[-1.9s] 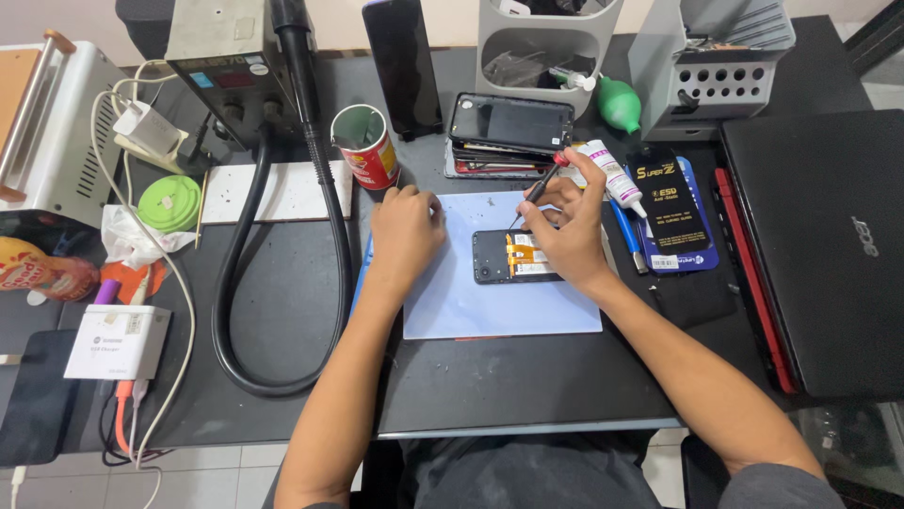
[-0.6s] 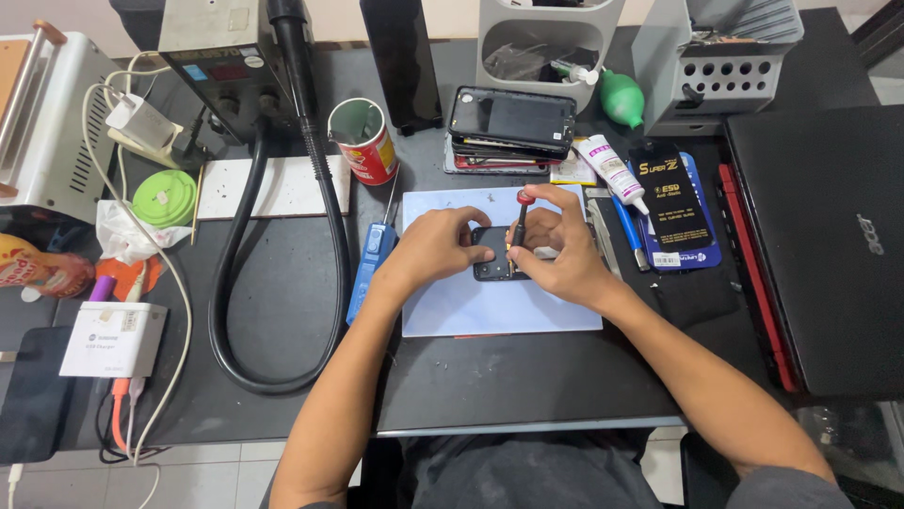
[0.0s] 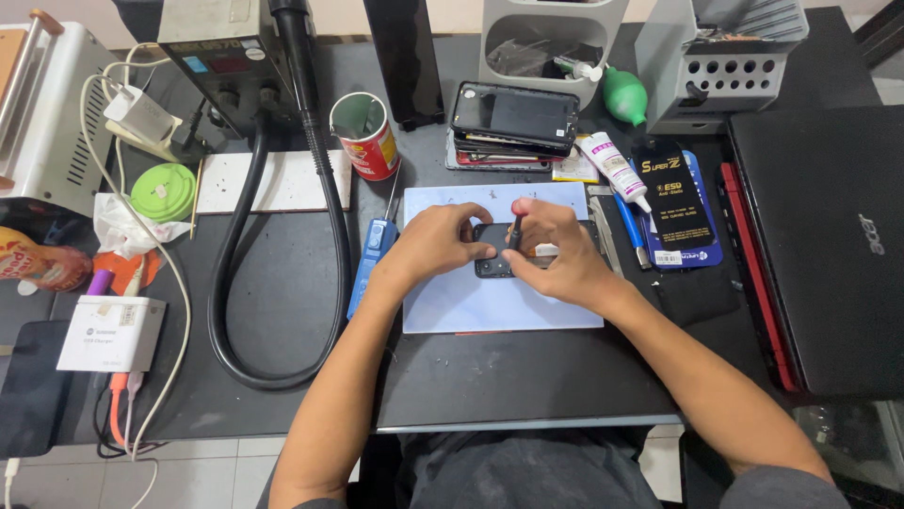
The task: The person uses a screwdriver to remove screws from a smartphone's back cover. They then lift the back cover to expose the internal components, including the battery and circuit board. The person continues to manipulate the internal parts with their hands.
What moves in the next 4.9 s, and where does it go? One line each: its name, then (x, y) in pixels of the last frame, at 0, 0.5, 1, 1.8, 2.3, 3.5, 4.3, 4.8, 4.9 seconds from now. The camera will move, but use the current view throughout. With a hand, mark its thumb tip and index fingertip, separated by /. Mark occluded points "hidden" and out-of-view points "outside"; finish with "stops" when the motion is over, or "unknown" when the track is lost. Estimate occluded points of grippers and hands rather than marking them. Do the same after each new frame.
black precision screwdriver with red cap: (514, 233) (513, 242) (513, 244) (510, 241) (518, 245) (515, 235) (537, 203) (543, 197) (543, 196)
left hand: (491, 255)/(486, 225) (488, 251)/(486, 222) (489, 255)/(486, 225) (488, 256)/(495, 224) (502, 281)/(497, 260) (506, 277)/(501, 261) (499, 271)/(507, 266) stops
right hand: (507, 257)/(523, 204) (509, 267)/(514, 228) (506, 264)/(520, 229) (508, 264)/(516, 219) (513, 263)/(520, 220) (511, 254)/(522, 205) (526, 226)/(548, 166) (533, 215)/(559, 158) (534, 214)/(561, 157)

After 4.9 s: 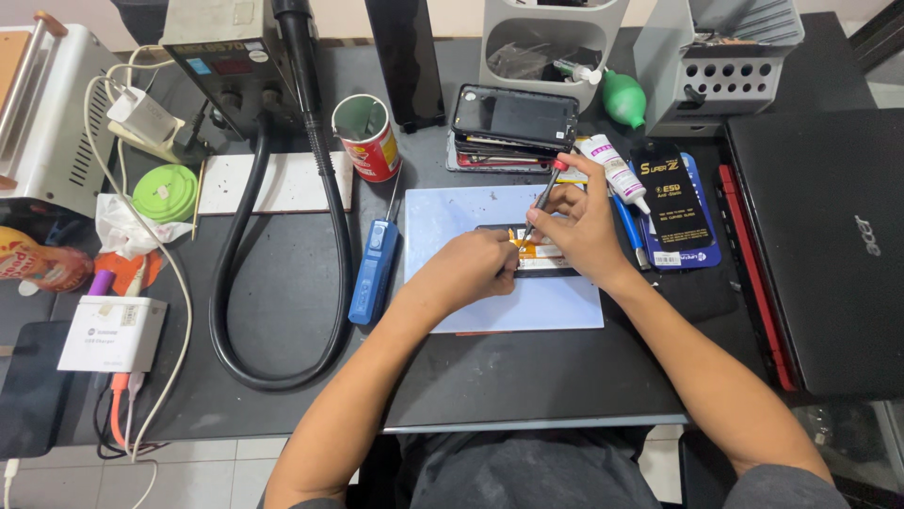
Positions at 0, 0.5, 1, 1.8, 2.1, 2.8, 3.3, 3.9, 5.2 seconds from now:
black precision screwdriver with red cap: (542, 198) (541, 198) (537, 197) (537, 197) (536, 197) (537, 198) (536, 197) (537, 196) (504, 227)
left hand: (504, 275)/(500, 271) (505, 272)/(499, 262) (444, 203)/(435, 199) (446, 201)/(439, 196) (441, 196)/(439, 192) (437, 207)/(453, 202) (434, 209)/(447, 194) (439, 202)/(441, 199) (473, 284)/(485, 222)
right hand: (533, 216)/(559, 159) (529, 216)/(556, 160) (526, 216)/(553, 160) (525, 217)/(552, 161) (524, 217)/(551, 161) (523, 217)/(551, 161) (523, 217)/(551, 161) (524, 216)/(551, 161) (497, 242)/(520, 195)

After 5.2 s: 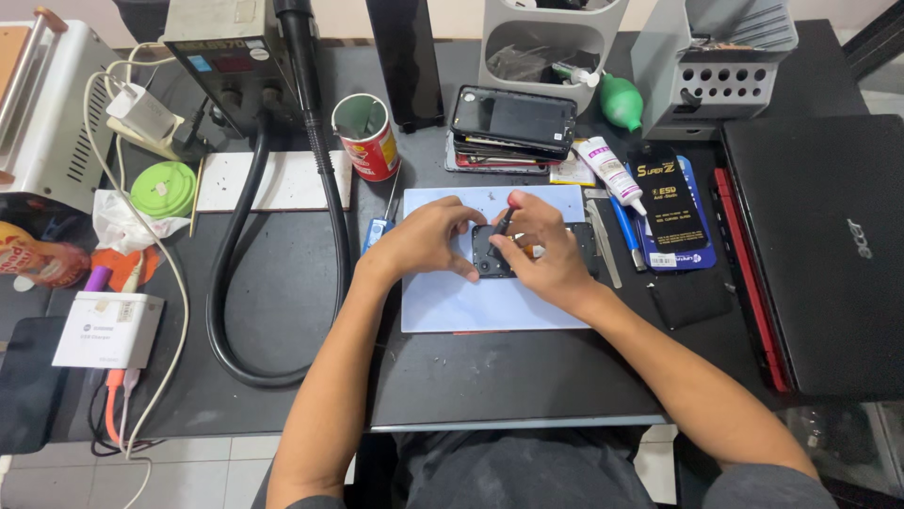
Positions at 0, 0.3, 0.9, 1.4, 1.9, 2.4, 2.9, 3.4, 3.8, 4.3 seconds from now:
black precision screwdriver with red cap: (501, 228) (497, 235) (496, 225) (492, 232) (501, 217) (493, 230) (494, 226) (495, 225) (499, 219) (517, 201)
left hand: (471, 284)/(483, 223) (471, 285)/(479, 225) (472, 284)/(481, 225) (472, 284)/(481, 225) (471, 257)/(481, 225) (474, 254)/(478, 224) (473, 256)/(481, 244) (474, 259)/(485, 244) (481, 261)/(486, 242) (477, 251)/(482, 250)
right hand: (495, 243)/(518, 196) (483, 254)/(504, 212) (484, 244)/(501, 199) (482, 251)/(497, 210) (489, 243)/(512, 185) (483, 257)/(499, 205) (489, 250)/(503, 199) (490, 249)/(508, 197) (496, 241)/(509, 182) (509, 222)/(535, 159)

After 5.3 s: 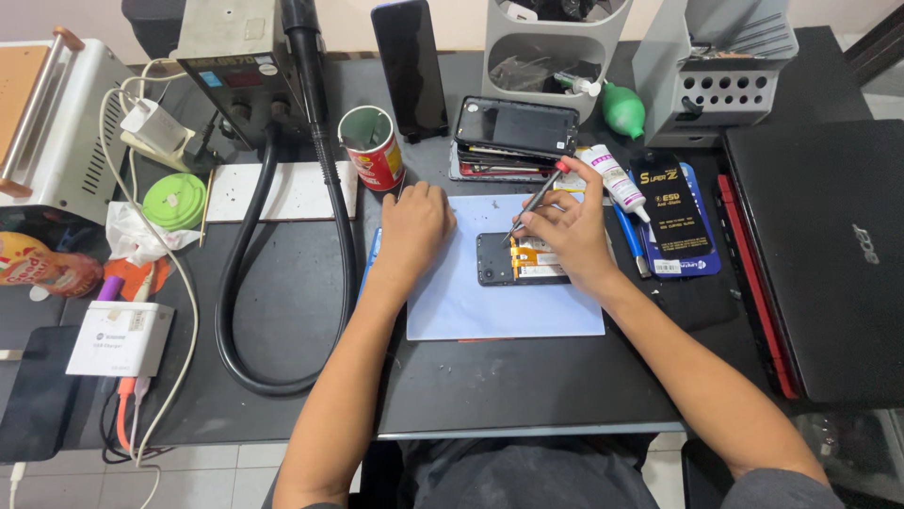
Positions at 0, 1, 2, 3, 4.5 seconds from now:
black precision screwdriver with red cap: (535, 199) (533, 201) (510, 221) (486, 237) (489, 226)
left hand: (445, 205)/(437, 206) (441, 210)/(440, 204) (481, 247)/(468, 228) stops
right hand: (527, 217)/(561, 160) (522, 219)/(557, 161) (501, 246)/(531, 188) (476, 263)/(497, 219) (482, 252)/(492, 199)

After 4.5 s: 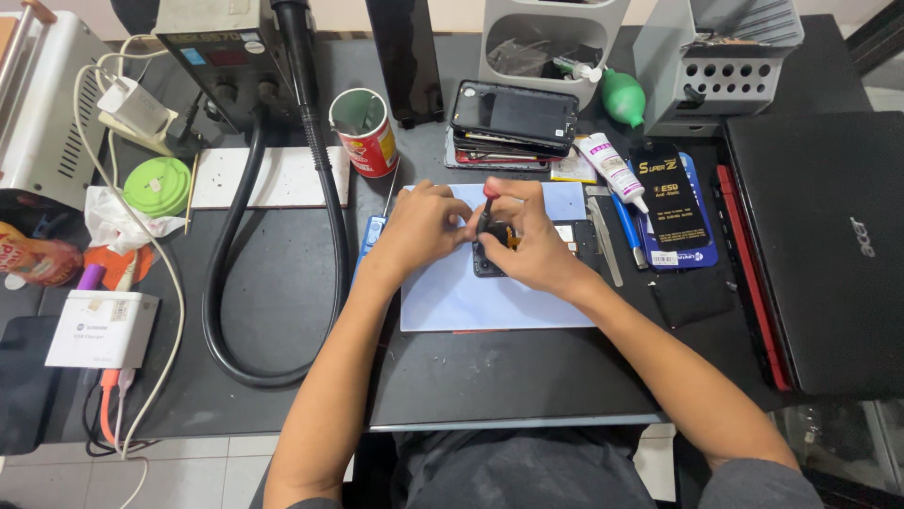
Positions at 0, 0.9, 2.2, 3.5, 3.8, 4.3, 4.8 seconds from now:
black precision screwdriver with red cap: (484, 215) (482, 226) (506, 196) (504, 199) (503, 198) (486, 200) (480, 190)
left hand: (473, 235)/(468, 222) (468, 256)/(470, 239) (443, 204)/(445, 200) (439, 199)/(441, 195) (435, 195)/(438, 191) (479, 249)/(465, 226) (477, 252)/(467, 234)
right hand: (478, 242)/(488, 187) (477, 248)/(492, 203) (491, 210)/(532, 157) (488, 213)/(524, 167) (487, 214)/(523, 166) (476, 223)/(493, 170) (475, 214)/(484, 154)

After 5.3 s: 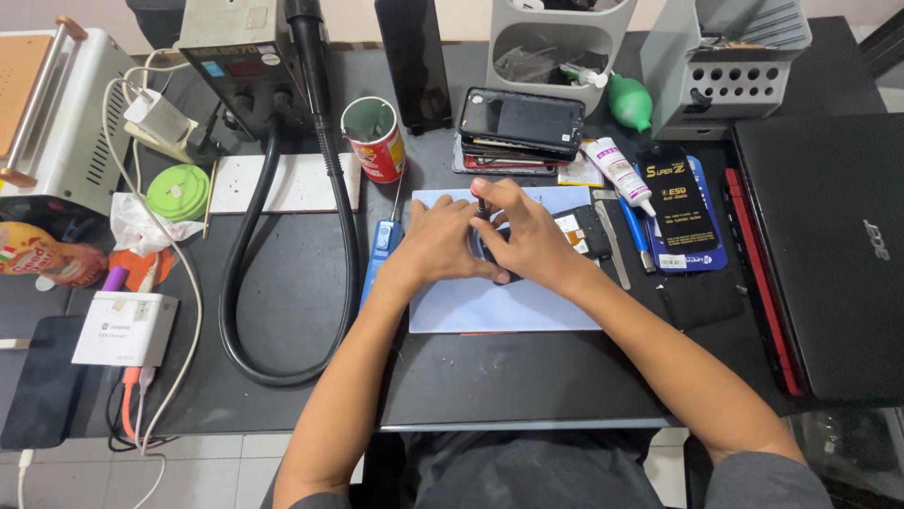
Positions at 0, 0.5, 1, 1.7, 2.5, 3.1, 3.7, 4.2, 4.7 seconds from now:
black precision screwdriver with red cap: (483, 209) (488, 205) (489, 202) (487, 212) (500, 201) (492, 207) (496, 207) (534, 175) (570, 167)
left hand: (503, 287)/(480, 233) (499, 287)/(482, 230) (499, 286)/(491, 220) (496, 286)/(480, 238) (484, 247)/(480, 233) (476, 242)/(480, 233) (475, 241)/(482, 232) (470, 235)/(478, 233) (442, 210)/(448, 200)
right hand: (475, 227)/(477, 181) (482, 223)/(489, 179) (486, 221)/(490, 174) (485, 231)/(493, 185) (489, 220)/(506, 168) (486, 229)/(498, 176) (493, 226)/(507, 174) (526, 198)/(563, 139) (563, 192)/(569, 125)

